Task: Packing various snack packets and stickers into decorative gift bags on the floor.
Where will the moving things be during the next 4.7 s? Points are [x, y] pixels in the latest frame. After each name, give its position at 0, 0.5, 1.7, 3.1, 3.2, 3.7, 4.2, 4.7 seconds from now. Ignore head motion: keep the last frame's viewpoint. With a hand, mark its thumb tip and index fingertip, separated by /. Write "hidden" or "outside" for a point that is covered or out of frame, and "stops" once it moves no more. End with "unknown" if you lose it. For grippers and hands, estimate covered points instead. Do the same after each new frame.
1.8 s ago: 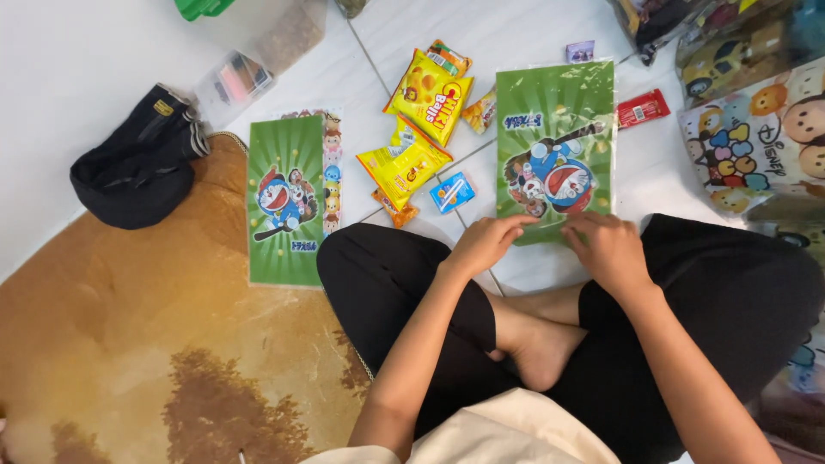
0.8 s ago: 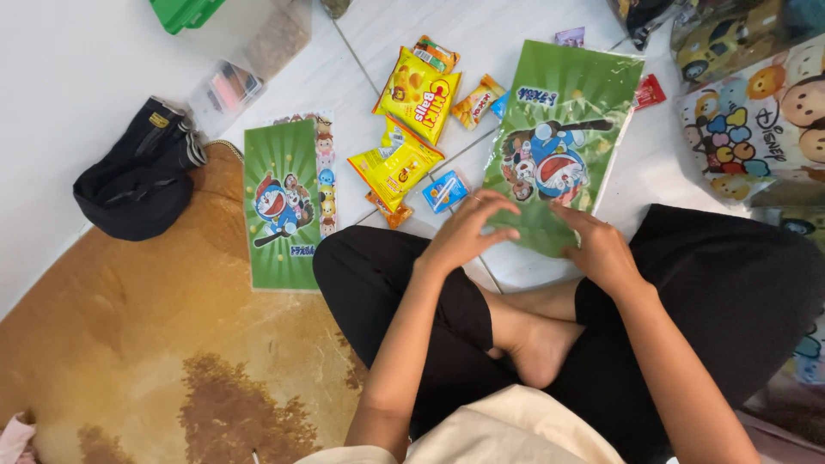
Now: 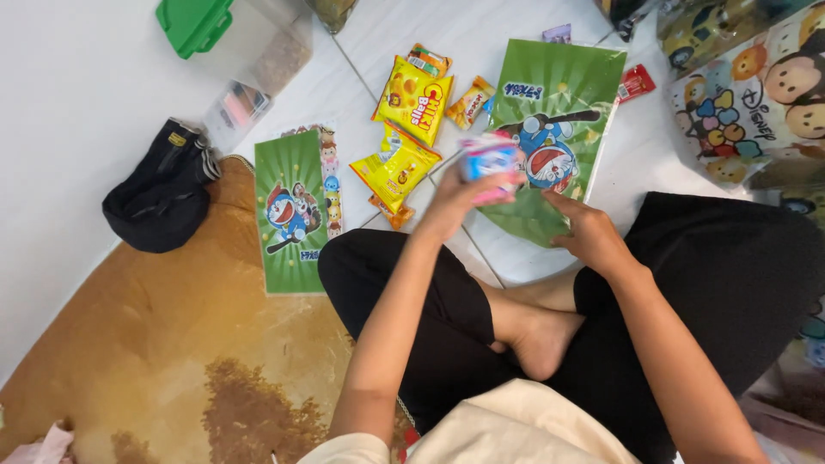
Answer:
green Doraemon gift bag: [552, 139] [578, 135] [589, 120] [578, 128] [578, 127] [572, 134] [571, 133] [539, 135]
small blue and pink milk carton: [491, 168] [551, 218] [543, 226] stops
small orange snack packet: [393, 213] [393, 213] hidden hidden hidden [559, 200] [549, 200] [516, 208]
left hand: [508, 178]/[501, 154] [531, 235]/[554, 202] [415, 211]/[368, 186] [568, 190]/[568, 196] [567, 195]/[569, 198] [552, 208]/[560, 197] [537, 210]/[532, 195] [484, 218]/[500, 206]
right hand: [549, 247]/[540, 195] [557, 237]/[558, 192] [584, 214]/[585, 172] [580, 212]/[584, 172] [579, 209]/[582, 177] [586, 207]/[593, 194] [581, 208]/[585, 199] [579, 218]/[578, 216]

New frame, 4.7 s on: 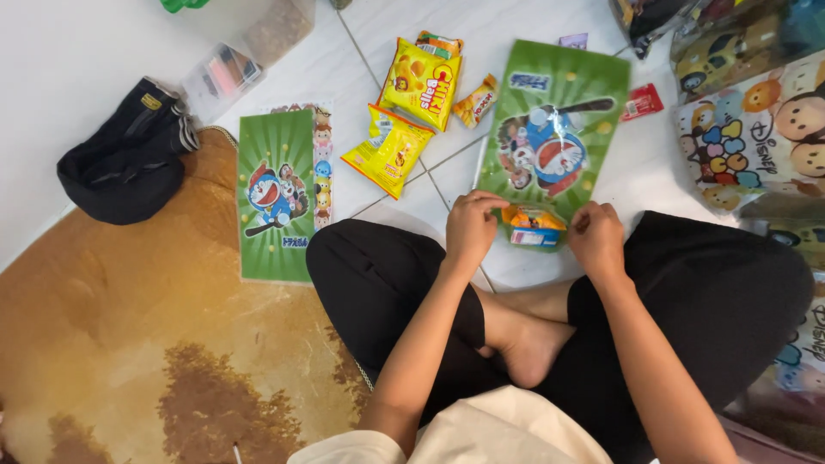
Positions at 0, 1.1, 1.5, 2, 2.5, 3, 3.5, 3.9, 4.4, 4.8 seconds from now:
green Doraemon gift bag: [552, 139] [452, 156] [448, 152] [441, 158] [439, 157] stops
red snack bar packet: [642, 102] [642, 102] [643, 111] [521, 184] [485, 210] [453, 234] stops
small dark candy packet: hidden [545, 111] [545, 111] [545, 111] [545, 111] [545, 111] [544, 136] [524, 159] [479, 174] hidden
small pink candy: hidden [519, 182] [519, 182] [519, 182] [519, 182] [519, 182] [519, 182] [512, 172] [462, 179] hidden
left hand: [489, 217]/[507, 208] [425, 221]/[439, 201] [423, 216]/[438, 197] [425, 230]/[436, 198] [429, 228]/[439, 201] [427, 231]/[437, 204] [426, 228]/[438, 202] stops
right hand: [579, 227]/[579, 225] [535, 159]/[542, 139] [611, 139]/[607, 123] [517, 187]/[523, 169] [462, 241]/[461, 217] [525, 180]/[537, 123] [544, 149]/[548, 127] [525, 183]/[526, 156] [477, 191]/[470, 170] [472, 199]/[465, 180]

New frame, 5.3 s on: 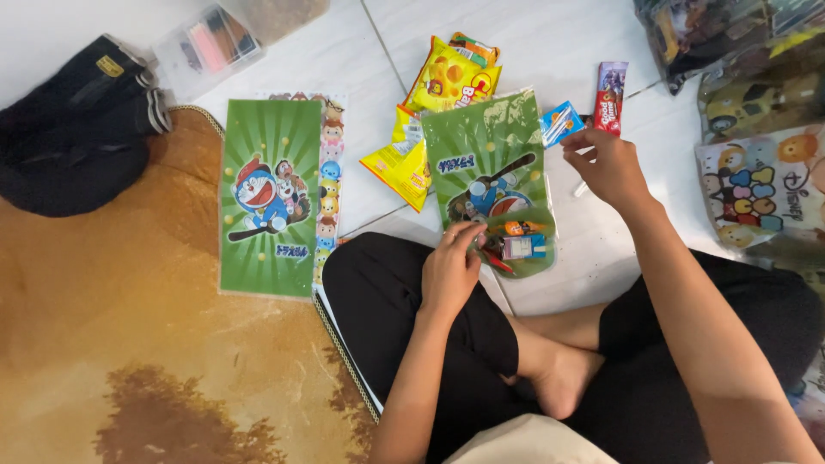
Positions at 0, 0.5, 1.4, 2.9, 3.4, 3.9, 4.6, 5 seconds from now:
green Doraemon gift bag: [490, 180] [492, 180] [491, 186] [486, 197] [484, 193] [523, 212] [561, 191] [563, 190]
left hand: [472, 253]/[485, 228] [475, 251]/[490, 226] [472, 254]/[488, 228] [471, 252]/[487, 228] [471, 260]/[485, 229] [475, 270]/[494, 218] [488, 262]/[544, 193] [444, 185]/[422, 130]
right hand: [566, 158]/[563, 144] [573, 150]/[563, 111] [571, 155]/[579, 101] [552, 184]/[569, 149] [561, 240]/[560, 235] [608, 224]/[607, 217] [735, 203]/[718, 213] [730, 216]/[694, 236]

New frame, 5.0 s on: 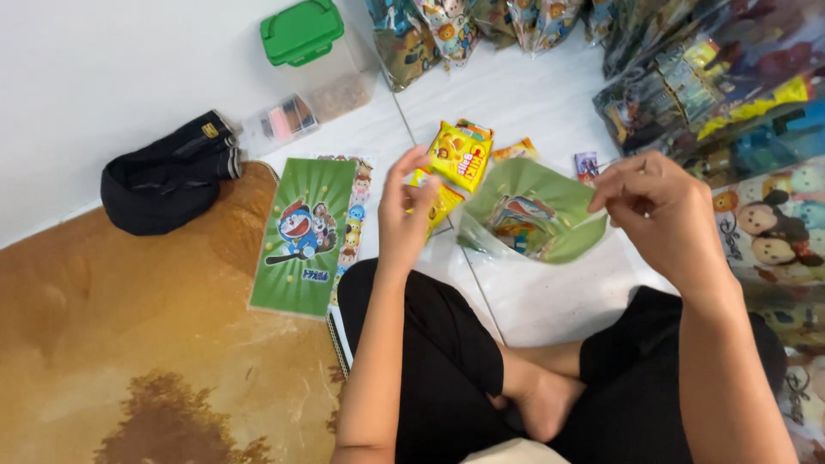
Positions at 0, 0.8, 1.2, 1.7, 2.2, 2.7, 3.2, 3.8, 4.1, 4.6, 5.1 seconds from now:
green Doraemon gift bag: [531, 213] [537, 210] [533, 223] [546, 209] [544, 193] [506, 1] [615, 20] [587, 62] stops
green Doraemon gift bag: [303, 237] [303, 237] [303, 237] [303, 237] [303, 237] [303, 237] [303, 237] [303, 237] [301, 225] [301, 235] [408, 200]
yellow puffed snack bag: [436, 200] [411, 183] [558, 147] hidden hidden hidden hidden hidden hidden hidden hidden
left hand: [435, 179]/[424, 150] [408, 184]/[396, 185] [517, 175]/[505, 98] [576, 239]/[566, 164] [508, 184]/[486, 198] outside [678, 25]/[674, 8] [354, 188]/[340, 179] [345, 244]/[320, 226] [334, 243]/[325, 221] [388, 209]/[399, 204]
right hand: [618, 199]/[594, 209] [592, 192]/[575, 193] [610, 197]/[618, 222] [625, 189]/[656, 154] [706, 168]/[717, 147] [638, 252]/[643, 248] [616, 236]/[610, 233] [596, 263]/[596, 256] [609, 263]/[608, 257] [612, 271]/[610, 272] [609, 278]/[606, 272]

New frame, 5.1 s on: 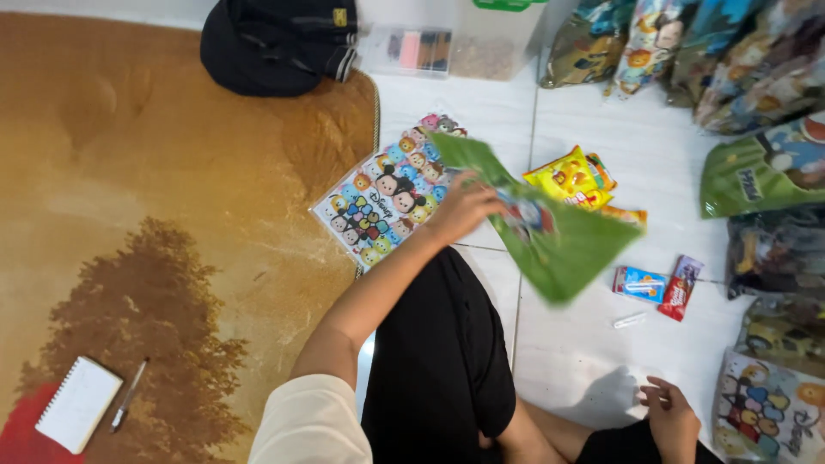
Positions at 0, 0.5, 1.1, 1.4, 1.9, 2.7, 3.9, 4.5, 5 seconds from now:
green Doraemon gift bag: [535, 219] [641, 328] [638, 317] [626, 315] [627, 306] [624, 298] [611, 281] [609, 282] [602, 278]
small blue and pink milk carton: [639, 284] [639, 284] [639, 284] [639, 284] [639, 284] [639, 284] [661, 301] [631, 315] [540, 319]
left hand: [494, 207]/[512, 211] [639, 350]/[622, 344] [547, 308]/[598, 311] [540, 327]/[541, 322] [538, 322]/[529, 309] [585, 362]/[599, 324] [524, 307]/[560, 305] [531, 316]/[561, 307] [522, 306]/[559, 295]
right hand: [651, 388]/[649, 379] [584, 391]/[601, 359] [595, 367]/[598, 356] [581, 356]/[588, 354] [626, 391]/[641, 365] [575, 369]/[580, 352] [635, 311]/[671, 305] [607, 324]/[615, 293] [545, 338]/[548, 310]

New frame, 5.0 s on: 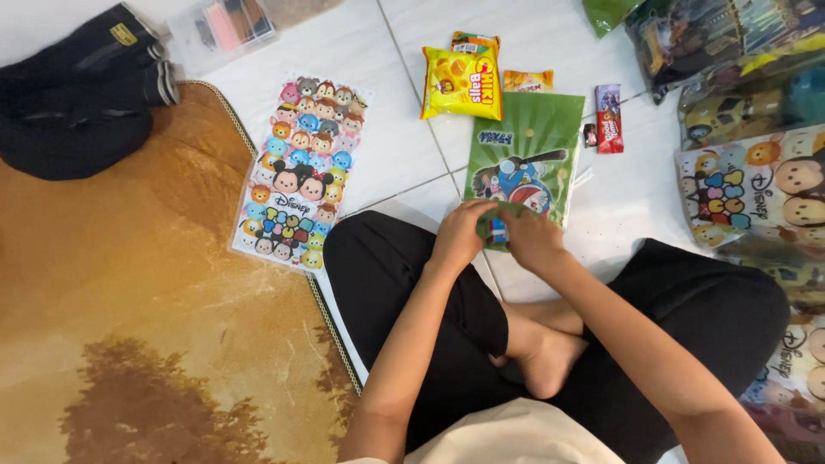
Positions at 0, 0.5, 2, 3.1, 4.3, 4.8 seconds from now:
small orange and cream biscuit packet: [527, 81] [527, 81] [575, 63] [509, 190] [509, 190] hidden
orange and green snack packet: [474, 43] [474, 43] [474, 43] [474, 43] [547, 97] [486, 217]
left hand: [471, 232]/[498, 202] [476, 229]/[499, 204] [490, 218]/[510, 197] [480, 215]/[492, 193] [476, 209]/[488, 182] [472, 221]/[495, 192]
right hand: [511, 245]/[501, 217] [507, 221]/[501, 208] [577, 67]/[587, 51] [517, 106]/[517, 93] [557, 114]/[553, 90] [480, 225]/[486, 210]

